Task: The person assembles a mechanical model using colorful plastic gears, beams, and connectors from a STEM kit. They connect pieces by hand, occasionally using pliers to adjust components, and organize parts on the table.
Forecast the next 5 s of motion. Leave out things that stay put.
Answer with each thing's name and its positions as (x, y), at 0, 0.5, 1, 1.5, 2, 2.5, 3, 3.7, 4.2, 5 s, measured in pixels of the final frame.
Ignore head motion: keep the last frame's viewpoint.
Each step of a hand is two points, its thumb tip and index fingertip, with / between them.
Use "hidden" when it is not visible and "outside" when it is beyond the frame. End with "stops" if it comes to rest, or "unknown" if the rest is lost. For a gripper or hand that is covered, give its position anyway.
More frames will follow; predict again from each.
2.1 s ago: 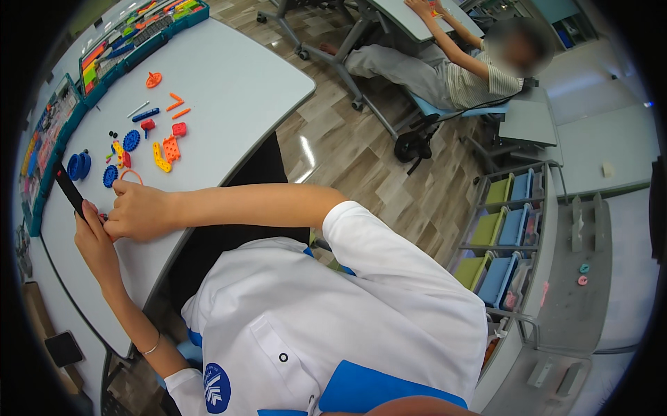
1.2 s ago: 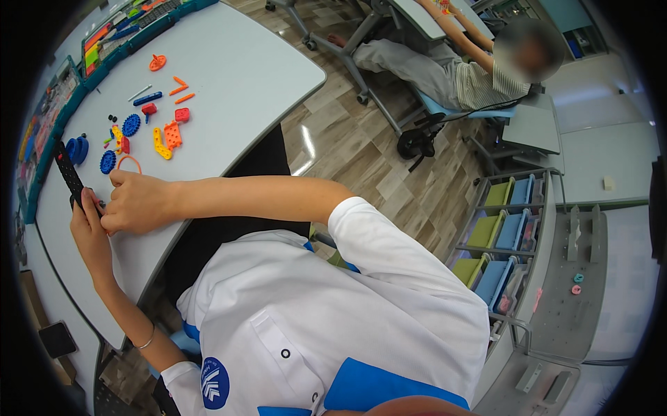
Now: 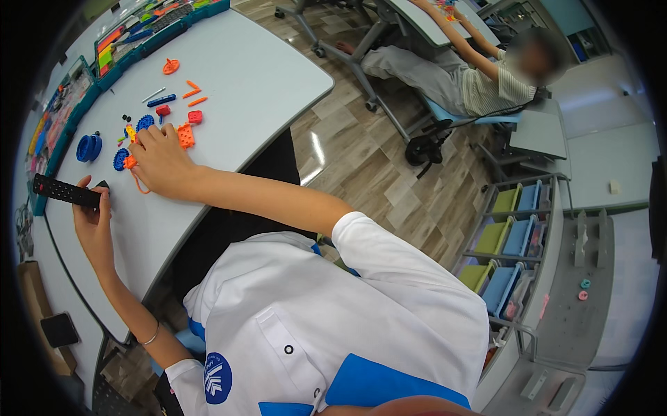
black perforated beam: (67, 192) (76, 176) (124, 154) (120, 156) (120, 176) (69, 162) (68, 190) (95, 192) (95, 194) (116, 173)
blue and gray pliers: (135, 35) (135, 35) (135, 35) (135, 35) (135, 35) (135, 35) (123, 49) (100, 78) (128, 108) (164, 162)
orange block with rubber band: (130, 163) (139, 155) (146, 154) stops
small red pin: (41, 186) (52, 167) (124, 129) hidden hidden hidden hidden (90, 165) (92, 168) (122, 158)
left hand: (101, 191)/(92, 176) (107, 191)/(98, 179) (121, 196)/(119, 194) (114, 193)/(111, 196) (120, 193)/(123, 183) (65, 164)/(82, 160) (64, 181)/(78, 181) (85, 181)/(99, 164) (86, 185)/(91, 161) (112, 183)/(119, 154)
right hand: (137, 169)/(136, 153) (143, 165)/(144, 145) (119, 176)/(127, 160) (124, 138)/(122, 135) (118, 161)/(114, 160) (169, 68)/(172, 65) (122, 45)/(128, 32) (104, 93)/(113, 69) (136, 111)/(143, 84) (157, 178)/(155, 151)

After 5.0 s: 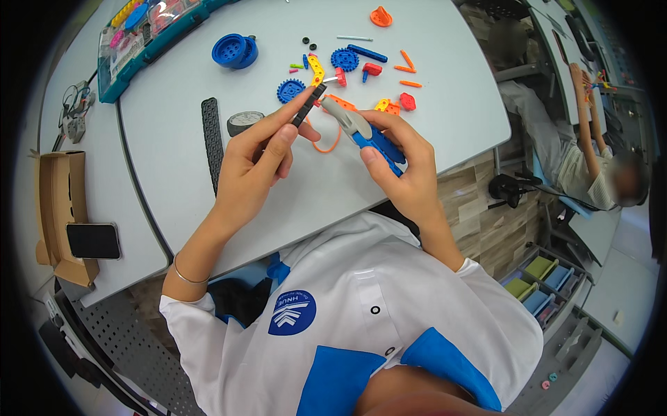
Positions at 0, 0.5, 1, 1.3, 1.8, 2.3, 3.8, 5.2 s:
black perforated beam: (299, 116) (304, 124) (220, 113) (181, 111) (217, 122) (194, 127) outside outside
black perforated beam: (213, 144) (213, 144) (213, 144) (213, 144) (213, 144) (205, 130) outside outside
blue and gray pliers: (360, 131) (359, 138) (367, 150) (393, 124) (380, 118) (381, 110) (447, 127) (447, 127)
small red pin: (317, 103) (337, 95) (355, 89) (364, 86) (351, 84) (352, 93) hidden hidden
left hand: (292, 128)/(306, 92) (300, 136)/(312, 98) (222, 103)/(224, 65) (187, 108)/(185, 91) (220, 130)/(202, 121) (201, 114)/(192, 98) outside outside
right hand: (361, 154)/(364, 119) (355, 155)/(364, 122) (389, 136)/(352, 159) (401, 126)/(388, 142) (379, 130)/(378, 125) (379, 127)/(388, 98) (356, 130)/(348, 89) (374, 129)/(361, 87)

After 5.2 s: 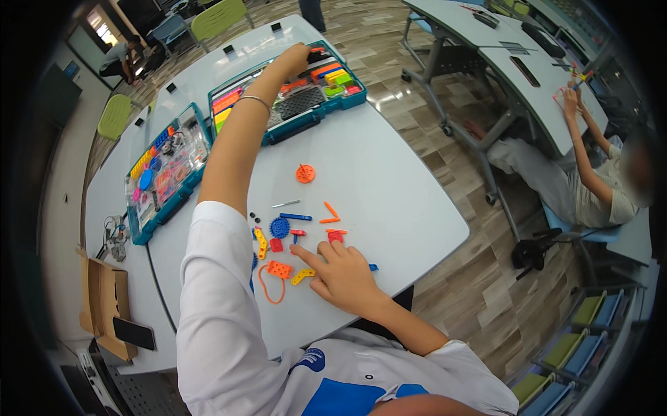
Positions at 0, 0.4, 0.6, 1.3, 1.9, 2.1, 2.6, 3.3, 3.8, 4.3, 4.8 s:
black perforated beam: (312, 56) (307, 58) (305, 56) (299, 48) (302, 49) (295, 57) (305, 55) (309, 58) (315, 59) (317, 58) hidden
left hand: (304, 63)/(307, 53) (309, 64)/(303, 57) (307, 63)/(300, 59) (309, 51)/(295, 51) (299, 56)/(299, 56) (300, 54)/(304, 47) (307, 52)/(311, 43) (301, 58)/(304, 51) (307, 62)/(309, 55) (319, 67)/(306, 49) (325, 63)/(324, 43)

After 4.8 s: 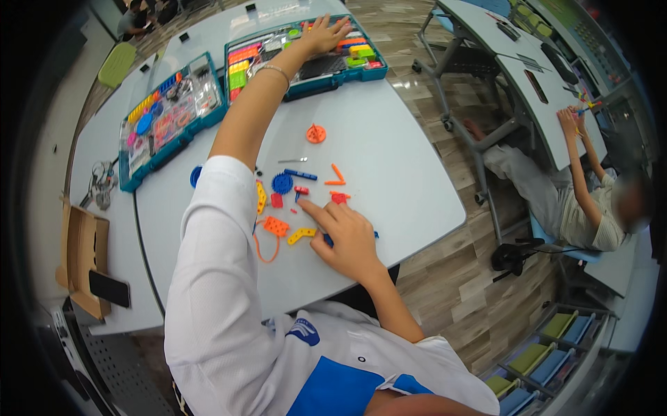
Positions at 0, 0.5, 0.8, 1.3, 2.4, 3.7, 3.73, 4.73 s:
blue and gray pliers: (329, 238) (330, 221) (340, 206) (296, 211) (302, 211) stops
gray wheel with black tire: hidden (216, 231) (220, 230) (227, 216) (220, 221) (227, 227) stops
metal axle with red connector: hidden (219, 244) (220, 244) (232, 233) (249, 234) (264, 238) stops
small clear plastic parts box: hidden hidden hidden hidden hidden (197, 107) (197, 107) (193, 83)
left hand: (355, 39)/(358, 20) (222, 165)/(224, 147) (220, 244)/(216, 223) (223, 224)/(233, 216) (218, 228)/(224, 224) (198, 106)/(196, 96) (198, 107)/(197, 98) (194, 85)/(195, 75)
right hand: (324, 232)/(310, 199) (326, 223)/(314, 194) (332, 215)/(326, 186) (287, 223)/(275, 201) (245, 238)/(247, 227) (262, 241)/(264, 230) stops

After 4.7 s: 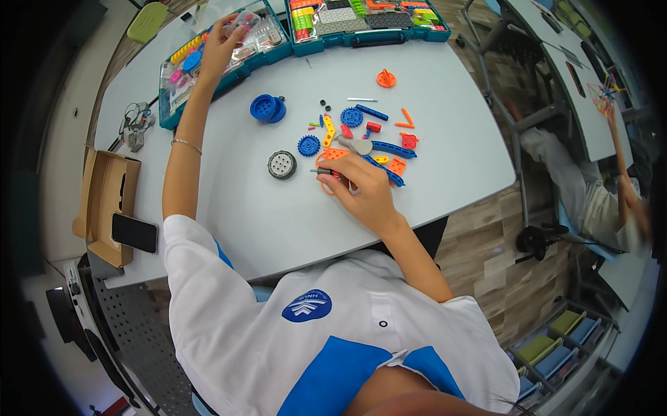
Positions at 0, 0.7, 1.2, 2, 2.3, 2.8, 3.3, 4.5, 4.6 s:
metal axle with red connector: (328, 172) (327, 176) (353, 104) (354, 71) hidden hidden hidden (343, 75) (343, 75)
small clear plastic parts box: (241, 25) (320, 81) (325, 82) (330, 88) (333, 86) (325, 87) (322, 83) (332, 86) (333, 87)
blue round wheel hub: (265, 107) (265, 107) (240, 105) (231, 107) stops
left hand: (243, 27)/(242, 19) (322, 93)/(326, 68) (325, 92)/(330, 69) (324, 101)/(328, 77) (324, 100)/(327, 71) (327, 98)/(328, 67) (329, 100)/(328, 68) (338, 84)/(343, 68) (336, 83)/(340, 70)
right hand: (320, 179)/(325, 167) (320, 183)/(323, 171) (340, 108)/(343, 102) (357, 75)/(345, 70) (337, 96)/(338, 75) (334, 97)/(333, 78) (337, 94)/(342, 85) (342, 80)/(345, 70) (341, 81)/(346, 69)

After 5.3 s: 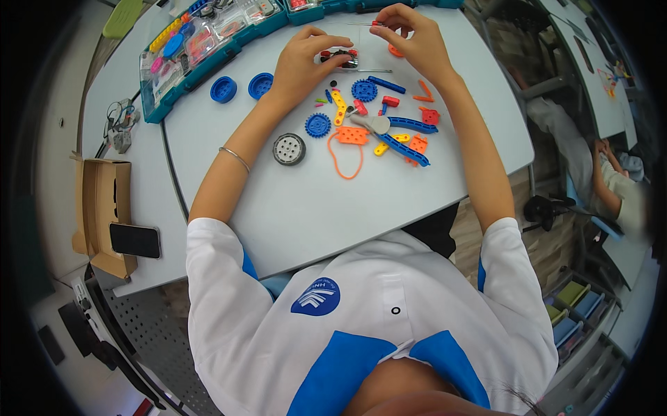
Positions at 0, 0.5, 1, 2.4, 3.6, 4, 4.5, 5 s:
metal axle with red connector: (375, 24) (350, 34) (344, 35) (360, 50) hidden hidden hidden hidden
plain silver metal axle: (375, 71) (375, 71) (375, 71) (375, 71) (367, 67) (336, 49) (346, 53) (336, 53)
left hand: (342, 60)/(346, 44) (333, 48)/(335, 40) (340, 49)/(341, 35) (338, 62)/(345, 50) (328, 54)/(341, 46) (316, 45)/(333, 31) (320, 56)/(335, 50) (312, 41)/(325, 32)
right hand: (376, 27)/(382, 24) (358, 38)/(353, 31) (355, 40)/(347, 33) (368, 47)/(366, 43) (377, 66)/(380, 62) (348, 51)/(348, 46) (360, 59)/(353, 52) (354, 68)/(347, 59)

